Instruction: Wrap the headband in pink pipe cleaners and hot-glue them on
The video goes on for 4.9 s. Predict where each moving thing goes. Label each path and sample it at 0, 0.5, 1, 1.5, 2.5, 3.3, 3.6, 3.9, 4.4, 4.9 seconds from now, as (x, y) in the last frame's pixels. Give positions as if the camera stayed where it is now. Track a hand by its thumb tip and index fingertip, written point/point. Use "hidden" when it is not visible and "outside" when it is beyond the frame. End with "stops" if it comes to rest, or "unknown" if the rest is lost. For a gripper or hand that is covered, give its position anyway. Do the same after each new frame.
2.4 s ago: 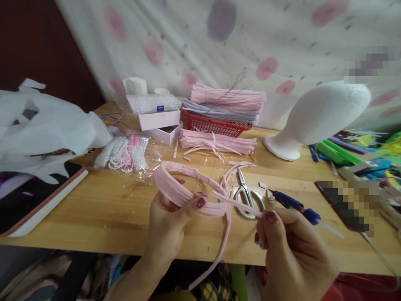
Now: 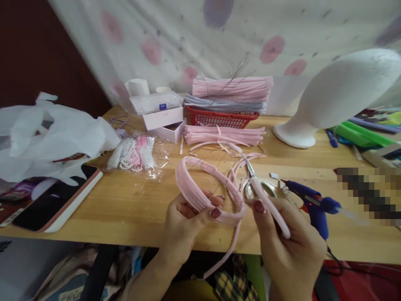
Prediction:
pink ring-shaped headband: (210, 190) (210, 192) (209, 189) (200, 179) (199, 182) stops
pink pipe cleaner: (266, 201) (259, 206) (314, 194) (241, 195) (234, 211) (233, 206) (233, 206) (231, 205) (232, 205) (228, 205)
left hand: (220, 209)/(208, 196) (232, 216)/(218, 202) (220, 204)/(206, 194) (207, 193)/(201, 188) (202, 195)/(204, 195) (217, 205)/(213, 197) (217, 206)/(213, 199) (217, 204)/(213, 198) (214, 202)/(212, 198) (208, 194)/(211, 196)
right hand: (250, 203)/(246, 209) (238, 204)/(235, 205) (290, 192)/(283, 221) (243, 209)/(246, 217) (242, 211)/(247, 228) (227, 205)/(225, 207) (228, 204)/(223, 205) (228, 203)/(223, 205) (226, 204)/(222, 206) (224, 204)/(219, 207)

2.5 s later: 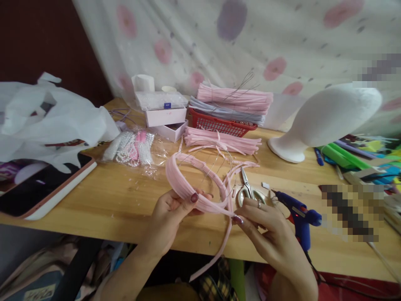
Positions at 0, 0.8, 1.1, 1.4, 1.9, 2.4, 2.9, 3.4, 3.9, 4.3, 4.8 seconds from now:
pink pipe cleaner: (228, 213) (228, 208) (228, 208) (226, 207) (227, 208) (223, 207) (220, 200) (220, 196) (225, 194) (225, 190) (223, 190)
left hand: (200, 194)/(200, 195) (213, 206)/(210, 198) (213, 207)/(209, 200) (213, 205)/(209, 199) (211, 203)/(208, 199) (206, 194)/(207, 197) (187, 185)/(183, 187) (181, 183)/(179, 185) (176, 183)/(172, 184) (167, 186)/(167, 178) (164, 186)/(164, 177)
right hand: (236, 215)/(238, 231) (222, 207)/(220, 209) (223, 206)/(219, 207) (223, 205)/(219, 207) (221, 206)/(217, 207) (219, 206)/(214, 208) (228, 202)/(220, 202) (235, 199)/(219, 196) (237, 196)/(226, 195) (237, 195)/(226, 195) (234, 192)/(221, 190)

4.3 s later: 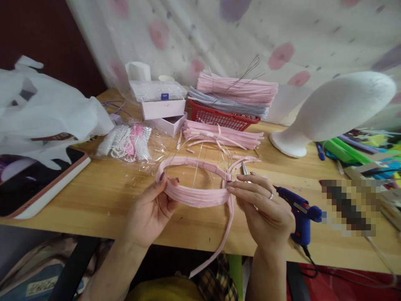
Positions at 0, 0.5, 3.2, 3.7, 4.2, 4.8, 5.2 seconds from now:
pink ring-shaped headband: (193, 181) (192, 181) (200, 199) stops
pink pipe cleaner: (227, 187) (225, 187) hidden (385, 288) (386, 290) (388, 293) (391, 295)
blue hot glue gun: (301, 211) (301, 211) hidden (277, 244) (275, 245) stops
left hand: (165, 182)/(165, 175) (163, 183)/(162, 174) (198, 200)/(189, 186) (195, 201)/(190, 194) (197, 202)/(192, 194) (195, 200)/(191, 190) (195, 199)/(190, 189)

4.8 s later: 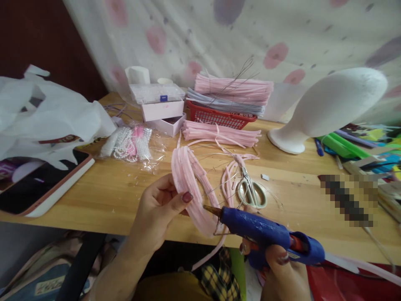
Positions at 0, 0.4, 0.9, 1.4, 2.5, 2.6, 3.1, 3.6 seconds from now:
pink ring-shaped headband: (195, 191) (195, 191) (195, 191) (194, 191) (197, 198) (193, 196) (200, 185) (190, 180)
pink pipe cleaner: (370, 268) (373, 271) hidden hidden hidden hidden (399, 258) (352, 214)
blue hot glue gun: (268, 234) (269, 236) hidden hidden outside outside (312, 189) (306, 186)
left hand: (194, 192)/(190, 185) (193, 191)/(190, 183) (192, 190)/(187, 184) (191, 188)/(187, 185) (196, 203)/(188, 196) (191, 199)/(182, 197) (188, 197)/(181, 184) (177, 188)/(168, 181)

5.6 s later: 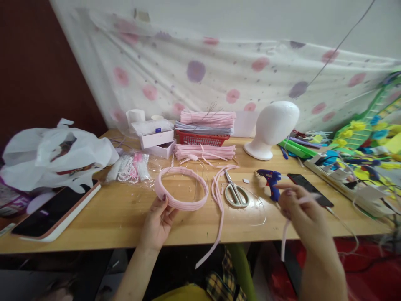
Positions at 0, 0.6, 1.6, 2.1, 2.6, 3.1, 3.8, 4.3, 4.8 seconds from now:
pink pipe cleaner: (296, 205) (239, 206) (219, 212) (219, 211) (219, 208) (219, 208) (219, 213) (222, 216) (222, 217)
left hand: (170, 198)/(164, 195) (172, 198)/(166, 195) (174, 201)/(172, 198) stops
right hand: (286, 192)/(276, 190) (229, 198)/(221, 202) (202, 203)/(203, 209) (202, 203)/(202, 207) (204, 201)/(203, 207) (204, 202)/(204, 206) (199, 207)/(193, 200) (199, 207)/(188, 206) (199, 208)/(187, 206)

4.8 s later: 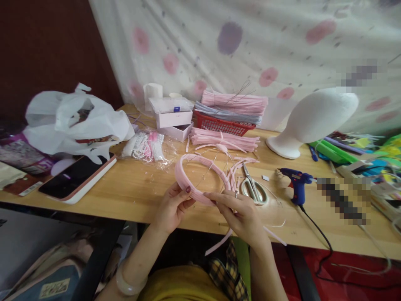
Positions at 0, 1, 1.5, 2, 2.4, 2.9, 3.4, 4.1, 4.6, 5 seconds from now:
pink ring-shaped headband: (202, 180) (202, 180) (202, 180) (202, 181) (203, 181) (205, 180) (206, 180) (205, 181) (217, 180) (223, 184)
pink pipe cleaner: (244, 215) (245, 215) (245, 216) (246, 216) (247, 216) (252, 217) (254, 216) (254, 218) (253, 190) (266, 194)
left hand: (192, 189)/(190, 183) (191, 188)/(189, 183) (192, 190)/(190, 183) (195, 192)/(191, 182) (195, 192)/(192, 185) (195, 190)/(190, 186) (195, 190)/(189, 186) (197, 191)/(190, 187) (216, 175)/(207, 171) (225, 176)/(210, 172)
right hand: (218, 199)/(204, 196) (217, 200)/(209, 201) (216, 201)/(209, 200) (217, 201)/(209, 201) (216, 200)/(209, 199) (217, 202)/(207, 199) (217, 200)/(207, 198) (219, 202)/(208, 200) (242, 187)/(233, 186) (254, 190)/(243, 189)

